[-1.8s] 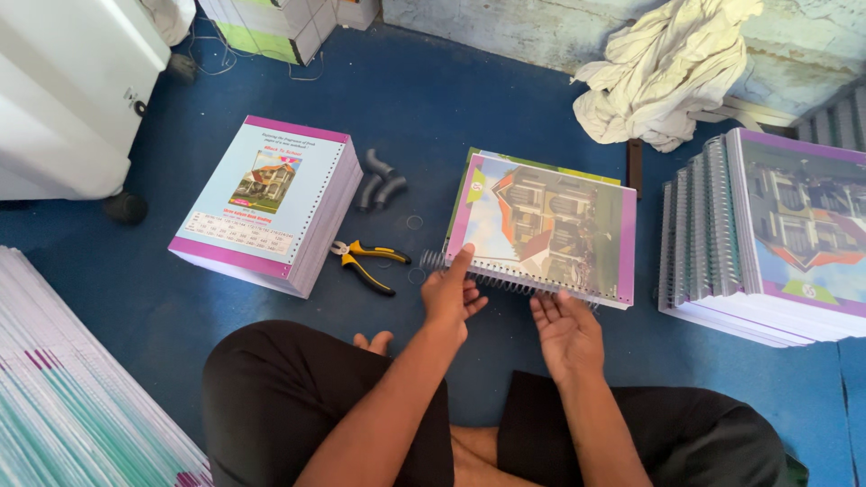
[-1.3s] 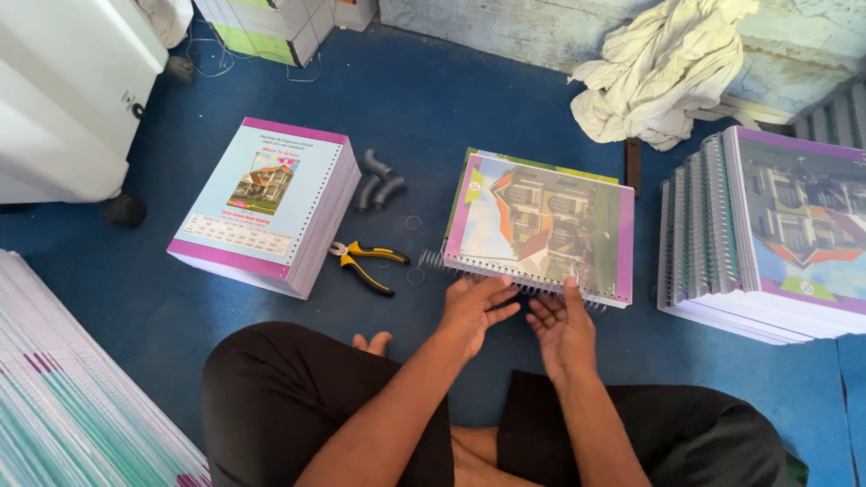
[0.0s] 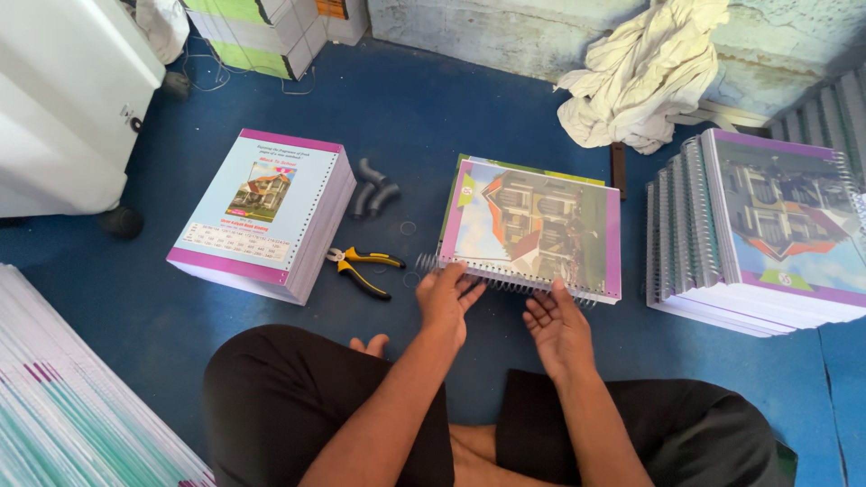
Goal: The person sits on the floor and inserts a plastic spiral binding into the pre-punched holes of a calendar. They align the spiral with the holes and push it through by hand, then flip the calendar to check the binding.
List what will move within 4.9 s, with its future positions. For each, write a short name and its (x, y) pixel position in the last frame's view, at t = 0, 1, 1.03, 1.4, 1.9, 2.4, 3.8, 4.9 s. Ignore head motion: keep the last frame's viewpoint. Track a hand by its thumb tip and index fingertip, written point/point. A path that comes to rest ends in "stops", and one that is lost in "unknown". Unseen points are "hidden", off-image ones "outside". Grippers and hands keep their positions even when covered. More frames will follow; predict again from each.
left hand: (462, 261)/(462, 261) (460, 249)/(468, 261) (469, 253)/(474, 262) (503, 271)/(496, 279) (461, 259)/(464, 258) (453, 249)/(460, 255) (473, 252)/(467, 267) (472, 254)/(477, 254)
right hand: (558, 284)/(546, 288) (542, 285)/(536, 279) (543, 284)/(536, 282) (557, 279)/(540, 281) (583, 277)/(561, 289) (600, 286)/(567, 288) (559, 284)/(554, 274) (544, 280)/(538, 285)

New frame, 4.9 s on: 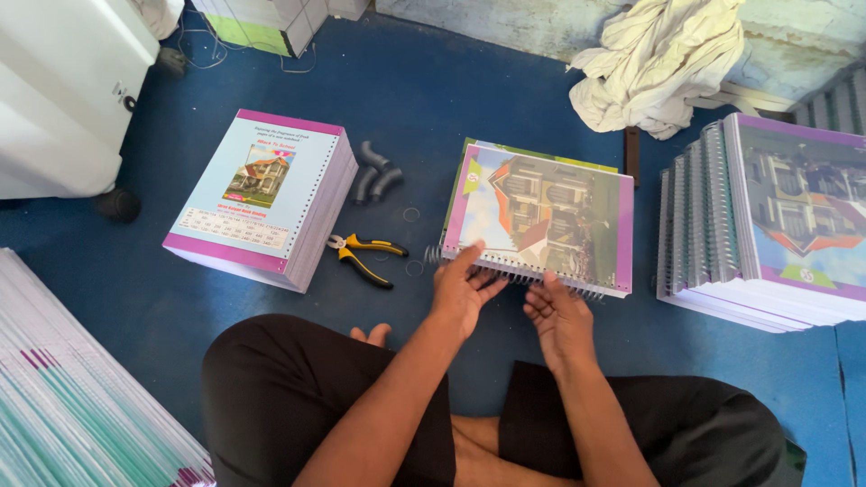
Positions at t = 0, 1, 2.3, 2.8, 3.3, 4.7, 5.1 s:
left hand: (477, 247)/(482, 247) (466, 250)/(463, 257) (499, 266)/(493, 261) (499, 254)/(496, 270) (468, 257)/(465, 250) (469, 259)/(472, 255) (469, 240)/(471, 262)
right hand: (551, 275)/(544, 280) (569, 274)/(552, 274) (573, 276)/(566, 286) (608, 287)/(585, 279) (609, 282)/(574, 283) (582, 274)/(565, 283) (564, 283)/(567, 277)

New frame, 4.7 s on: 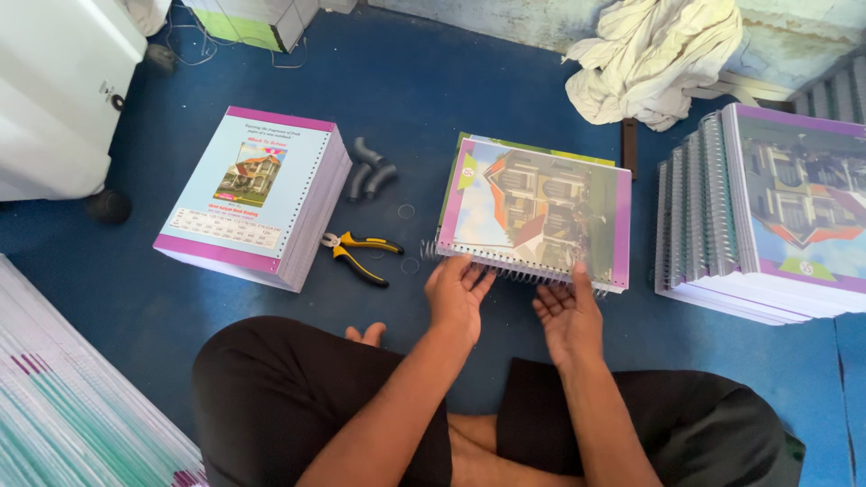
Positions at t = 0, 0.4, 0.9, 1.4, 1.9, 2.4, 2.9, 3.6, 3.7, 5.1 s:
left hand: (464, 253)/(468, 249) (464, 233)/(467, 255) (445, 244)/(435, 241) (451, 235)/(447, 240) (446, 248)/(443, 242) (460, 237)/(462, 243) (501, 251)/(490, 270) (465, 235)/(462, 256) (464, 235)/(465, 254) (451, 235)/(460, 248)
right hand: (579, 268)/(562, 277) (561, 277)/(564, 270) (579, 274)/(572, 270) (579, 281)/(579, 273) (581, 280)/(581, 272) (572, 279)/(572, 274) (553, 280)/(556, 265) (562, 273)/(560, 267) (562, 271)/(559, 269) (615, 274)/(587, 280)

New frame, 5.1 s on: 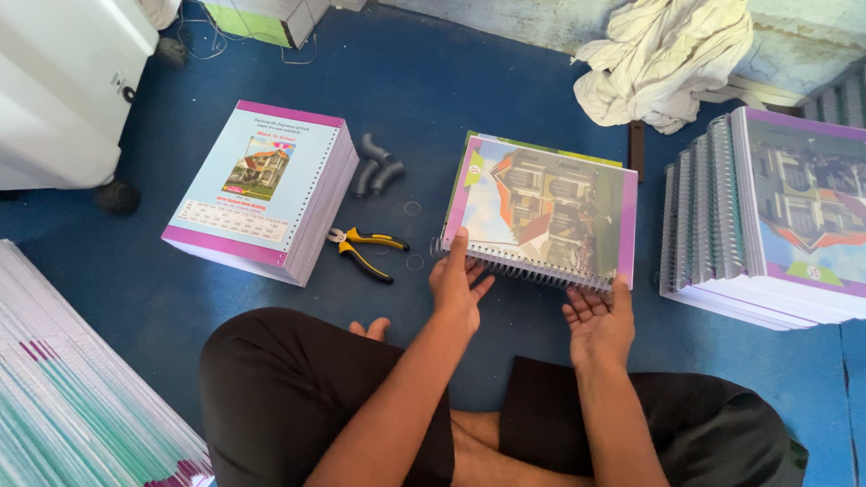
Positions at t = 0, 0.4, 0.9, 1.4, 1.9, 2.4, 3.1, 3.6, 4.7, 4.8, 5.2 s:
left hand: (461, 235)/(469, 249) (472, 242)/(467, 256) (513, 259)/(508, 260) (476, 247)/(485, 248) (468, 234)/(466, 252) (473, 241)/(471, 248) (504, 256)/(501, 260) (531, 274)/(523, 260) (482, 241)/(487, 253) (475, 244)/(483, 247) (477, 239)/(477, 257)
right hand: (625, 278)/(597, 283) (631, 279)/(604, 274) (631, 275)/(594, 278) (581, 268)/(570, 277) (583, 281)/(588, 272) (598, 276)/(583, 275) (589, 277)/(580, 270) (596, 270)/(576, 278) (630, 280)/(601, 281) (634, 276)/(598, 285) (631, 283)/(608, 284)

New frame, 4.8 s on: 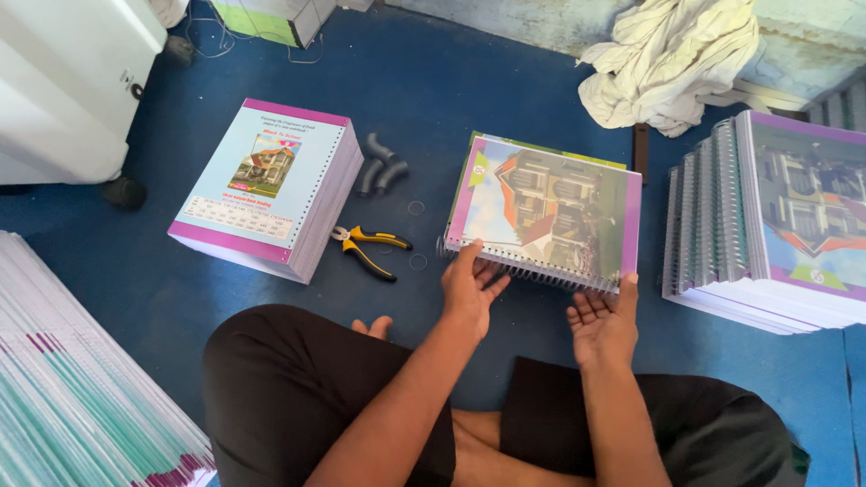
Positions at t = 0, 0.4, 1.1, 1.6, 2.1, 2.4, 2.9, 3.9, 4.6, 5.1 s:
purple-edged calendar with house picture: (545, 210) (542, 209) (543, 209) (542, 209) (539, 209) (543, 210) (542, 208) (551, 205) (579, 239) (554, 264)
clear plastic spiral coil: (533, 271) (531, 270) (533, 270) (530, 268) (529, 269) (533, 270) (533, 270) (551, 260) (581, 229) (561, 234)
left hand: (476, 243)/(484, 247) (478, 238)/(478, 257) (485, 249)/(491, 251) (488, 245)/(489, 256) (481, 238)/(487, 257) (515, 267)/(510, 260) (518, 267)/(513, 263) (451, 215)/(461, 203) (474, 221)/(461, 188) (465, 230)/(456, 209)
right hand: (635, 276)/(598, 285) (631, 283)/(609, 284) (605, 275)/(595, 282) (606, 277)/(593, 275) (582, 280)/(577, 272) (590, 270)/(578, 282) (602, 269)/(582, 283) (625, 300)/(650, 257) (675, 272)/(715, 250) (655, 276)/(675, 262)

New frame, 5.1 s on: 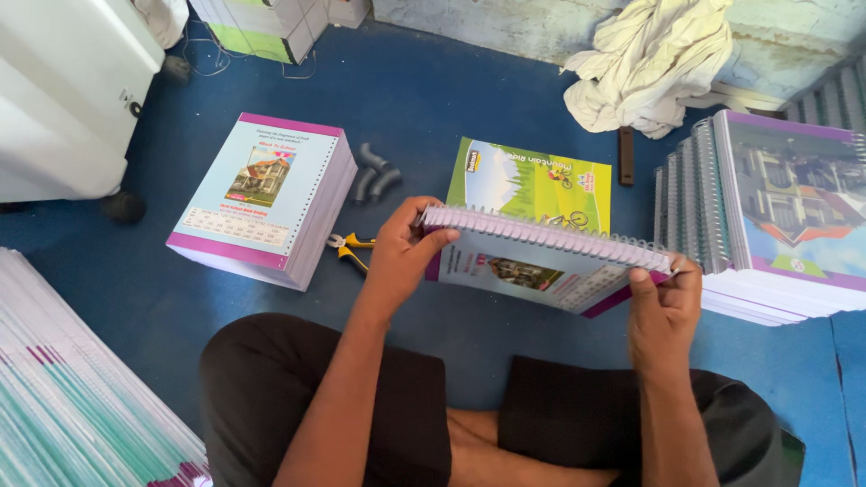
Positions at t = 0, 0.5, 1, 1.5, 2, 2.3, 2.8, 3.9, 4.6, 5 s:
purple-edged calendar with house picture: (541, 262) (533, 266) (531, 268) (533, 265) (534, 264) (536, 260) (530, 263) stops
left hand: (455, 232)/(445, 212) (464, 256)/(439, 209) (463, 255)/(453, 227) (465, 256)/(442, 205) (468, 252)/(455, 219) (466, 244)/(451, 217) (453, 249)/(431, 204) (632, 278)/(655, 247) (637, 289)/(645, 260) (642, 283)/(643, 263)
right hand: (639, 272)/(657, 258) (591, 280)/(613, 252) (588, 279)/(606, 262) (599, 276)/(637, 238) (596, 275)/(615, 256) (597, 270)/(620, 253) (596, 276)/(617, 250) (668, 278)/(658, 269) (650, 276)/(645, 267) (647, 277)/(639, 277)

